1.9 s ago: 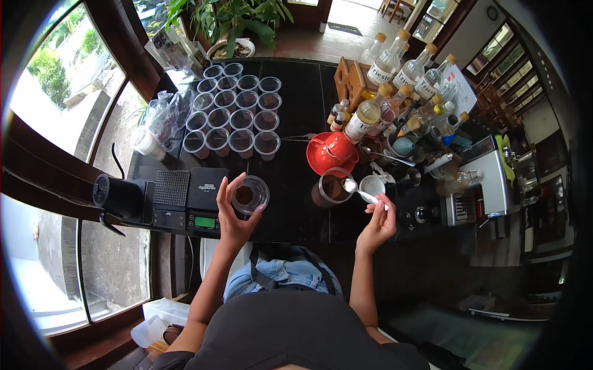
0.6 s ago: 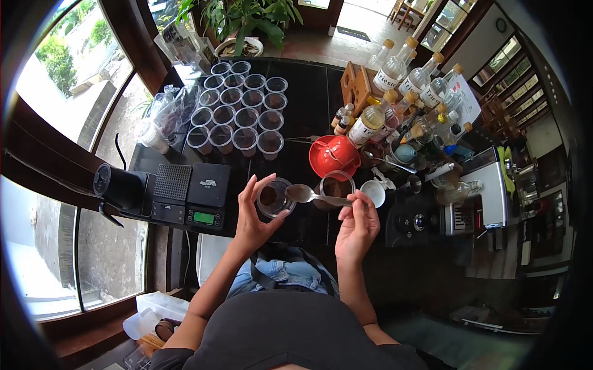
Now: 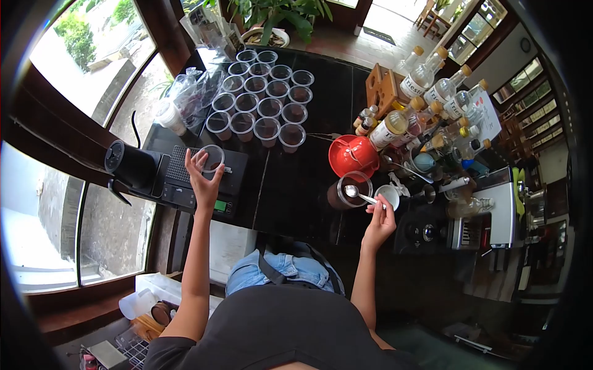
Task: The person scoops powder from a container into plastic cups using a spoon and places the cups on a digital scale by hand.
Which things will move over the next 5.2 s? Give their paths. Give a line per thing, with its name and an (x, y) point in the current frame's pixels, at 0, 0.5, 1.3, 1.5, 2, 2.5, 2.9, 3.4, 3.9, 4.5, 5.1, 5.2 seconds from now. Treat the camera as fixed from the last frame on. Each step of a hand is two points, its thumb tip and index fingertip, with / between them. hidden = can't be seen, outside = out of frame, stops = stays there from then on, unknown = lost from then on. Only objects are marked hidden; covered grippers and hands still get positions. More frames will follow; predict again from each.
clear plastic cup with brown powder: (210, 160) (212, 160) (213, 161) (213, 161) (213, 161) (213, 161) (213, 161) (207, 160) (205, 161) (274, 191) stops
left hand: (223, 165)/(190, 147) (226, 165)/(193, 148) (203, 188)/(167, 176) (201, 190)/(166, 179) (200, 190)/(166, 180) (208, 172)/(175, 158) (216, 176)/(179, 157) (220, 164)/(188, 148) (220, 167)/(186, 149) (278, 207)/(254, 172) (230, 210)/(210, 207) (230, 210)/(210, 207)

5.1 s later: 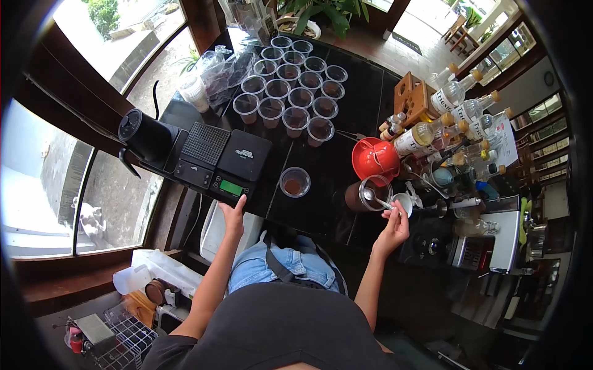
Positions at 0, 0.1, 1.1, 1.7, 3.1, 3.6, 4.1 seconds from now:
clear plastic cup with brown powder: (295, 182) (295, 182) (295, 182) (300, 192) (277, 175) (293, 188) hidden
metal spoon: (379, 201) (379, 202) (390, 200) (322, 196) (396, 202) (345, 203) (321, 199)
left hand: (245, 196)/(223, 190) (245, 196)/(223, 190) (303, 202)/(276, 167) (316, 206)/(294, 169) (294, 189)/(269, 153) (308, 199)/(286, 162) unknown
right hand: (396, 209)/(396, 200) (395, 209)/(395, 201) (406, 213)/(407, 204) (339, 203)/(336, 195) (407, 217)/(408, 209) (380, 217)/(377, 209) (335, 208)/(335, 198)

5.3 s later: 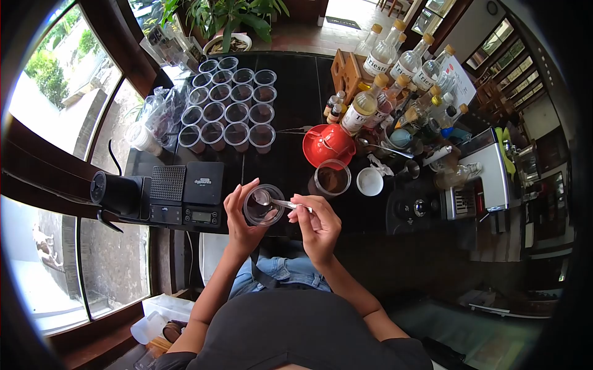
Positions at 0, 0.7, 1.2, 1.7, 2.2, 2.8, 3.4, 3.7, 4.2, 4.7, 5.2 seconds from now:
clear plastic cup with brown powder: hidden (202, 181) (192, 181) (232, 202) (246, 193) (243, 191) (236, 176) (232, 171) (233, 170) (208, 172) (197, 173)
metal spoon: (277, 202) (352, 184) (343, 184) stops
right hand: (298, 207)/(294, 197) (372, 197)/(372, 186) (357, 189)/(356, 180) (271, 221)/(303, 176) (228, 212)/(245, 163) (223, 211)/(238, 166) (216, 197)/(232, 150) (211, 193)/(225, 147) (216, 192)/(223, 154) (195, 192)/(195, 162) (185, 192)/(185, 164)

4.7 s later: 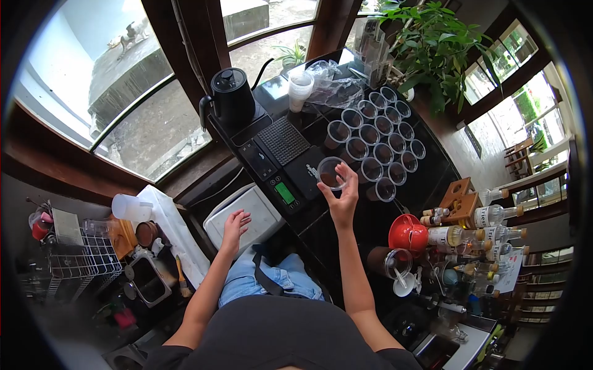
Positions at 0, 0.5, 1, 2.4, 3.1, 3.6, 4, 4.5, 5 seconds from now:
clear plastic cup with brown powder: (331, 174) (319, 163) (314, 161) stops
left hand: (241, 212)/(244, 210) (236, 214)/(239, 211) (234, 217)/(237, 213) (269, 206)/(270, 204) (266, 207)/(268, 205) (265, 208)/(267, 205) (287, 196)/(268, 170) (324, 183)/(305, 142) (319, 182)/(299, 141)
right hand: (319, 184)/(341, 164) (307, 173)/(328, 154) (303, 171)/(323, 153) (365, 240)/(384, 230) (361, 240)/(372, 232) (361, 240)/(371, 230) (387, 254)/(399, 247) (408, 284)/(419, 284) (403, 274)/(403, 270)

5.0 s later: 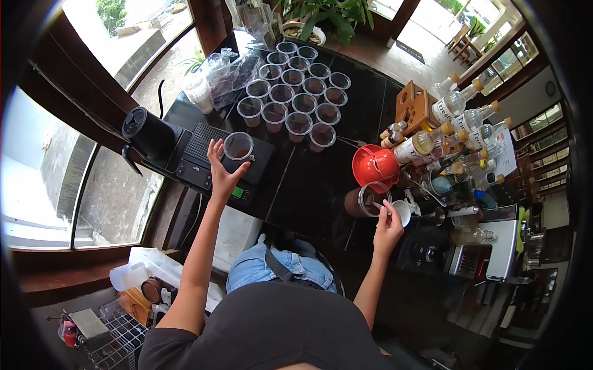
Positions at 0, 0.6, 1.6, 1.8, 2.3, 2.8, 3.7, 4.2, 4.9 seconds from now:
clear plastic cup with brown powder: (238, 148) (239, 148) (239, 148) (239, 148) (238, 148) (261, 151) (348, 47) (328, 57) (326, 60)
left hand: (250, 163)/(213, 138) (245, 168)/(210, 141) (188, 242)/(187, 238) (192, 247)/(190, 242) (198, 245)/(197, 239) (208, 231)/(206, 224) (229, 162)/(225, 154) (226, 152)/(218, 142) (229, 150)/(221, 140)
right hand: (384, 207)/(382, 203) (395, 211)/(390, 205) (265, 174)/(267, 164) (262, 172)/(266, 159) (228, 166)/(246, 131) (249, 166)/(263, 139) (342, 51)/(354, 41) (324, 65)/(328, 52) (324, 71)/(326, 57)

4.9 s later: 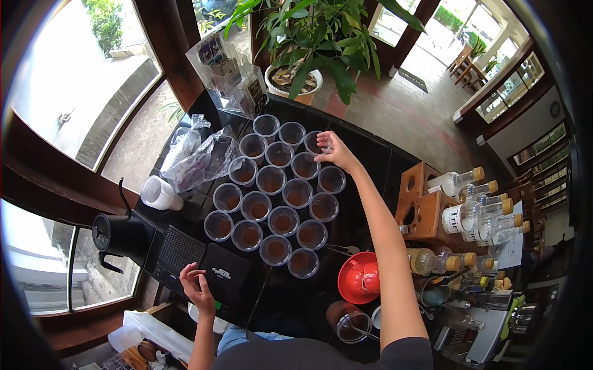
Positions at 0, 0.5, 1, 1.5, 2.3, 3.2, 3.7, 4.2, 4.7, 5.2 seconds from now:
empty clear plastic cup: hidden hidden (149, 195) (151, 192) (167, 270) (286, 326) (291, 323) (290, 324) (291, 326) (292, 329)
left hand: (200, 275)/(191, 264) (196, 276)/(183, 265) (164, 213)/(133, 202) (159, 200)/(141, 186) (180, 266)/(134, 234) (282, 338)/(272, 315) (292, 332)/(286, 313) (292, 333)/(285, 313) (294, 335)/(287, 315) (296, 338)/(287, 318)
right hand: (314, 161)/(317, 137) (348, 154)/(344, 119) (153, 202)/(151, 167) (147, 208)/(155, 172) (163, 292)/(169, 237) (274, 336)/(302, 318) (370, 341)/(380, 337) (377, 343)/(373, 340) (377, 343)/(369, 340) (387, 348)/(378, 344)

